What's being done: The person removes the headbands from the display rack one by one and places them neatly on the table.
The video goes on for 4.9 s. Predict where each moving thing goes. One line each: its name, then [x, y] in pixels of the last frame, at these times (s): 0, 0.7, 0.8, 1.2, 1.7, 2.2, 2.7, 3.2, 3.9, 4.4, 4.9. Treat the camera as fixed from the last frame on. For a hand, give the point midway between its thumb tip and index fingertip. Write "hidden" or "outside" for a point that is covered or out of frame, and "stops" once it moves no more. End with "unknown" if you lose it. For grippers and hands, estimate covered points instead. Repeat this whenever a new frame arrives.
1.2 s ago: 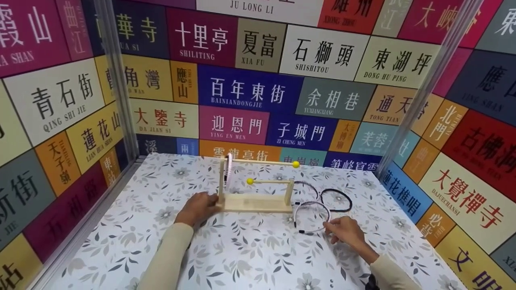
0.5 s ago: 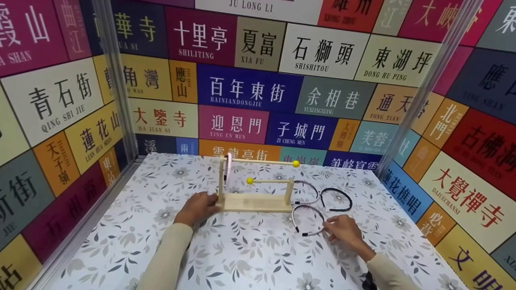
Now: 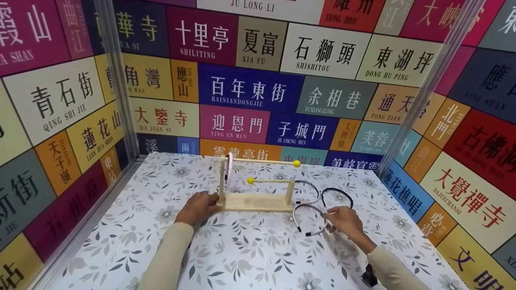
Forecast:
pale pink headband with black tips: [230, 166] [230, 166] [230, 166] [230, 166] [230, 166] [230, 166] [230, 169] [230, 168] [242, 161] [249, 158] [264, 157]
right hand: [329, 209] [306, 190] [301, 188] [282, 180] [255, 178] [234, 179] [231, 180] [240, 177] [252, 171] [261, 168] [276, 167]

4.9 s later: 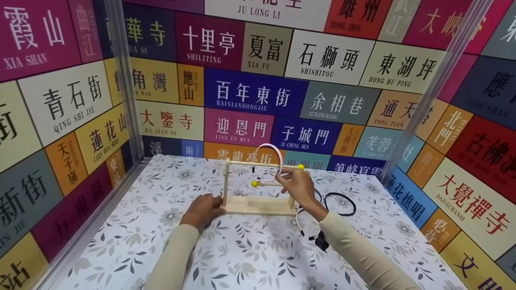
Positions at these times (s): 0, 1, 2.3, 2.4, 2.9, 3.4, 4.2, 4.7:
pale pink headband with black tips: [268, 161] [290, 161] [323, 171] [326, 173] [346, 198] [353, 218] [359, 230] [354, 232]
right hand: [280, 171] [303, 170] [338, 180] [343, 183] [362, 207] [370, 227] [379, 238] [379, 237]

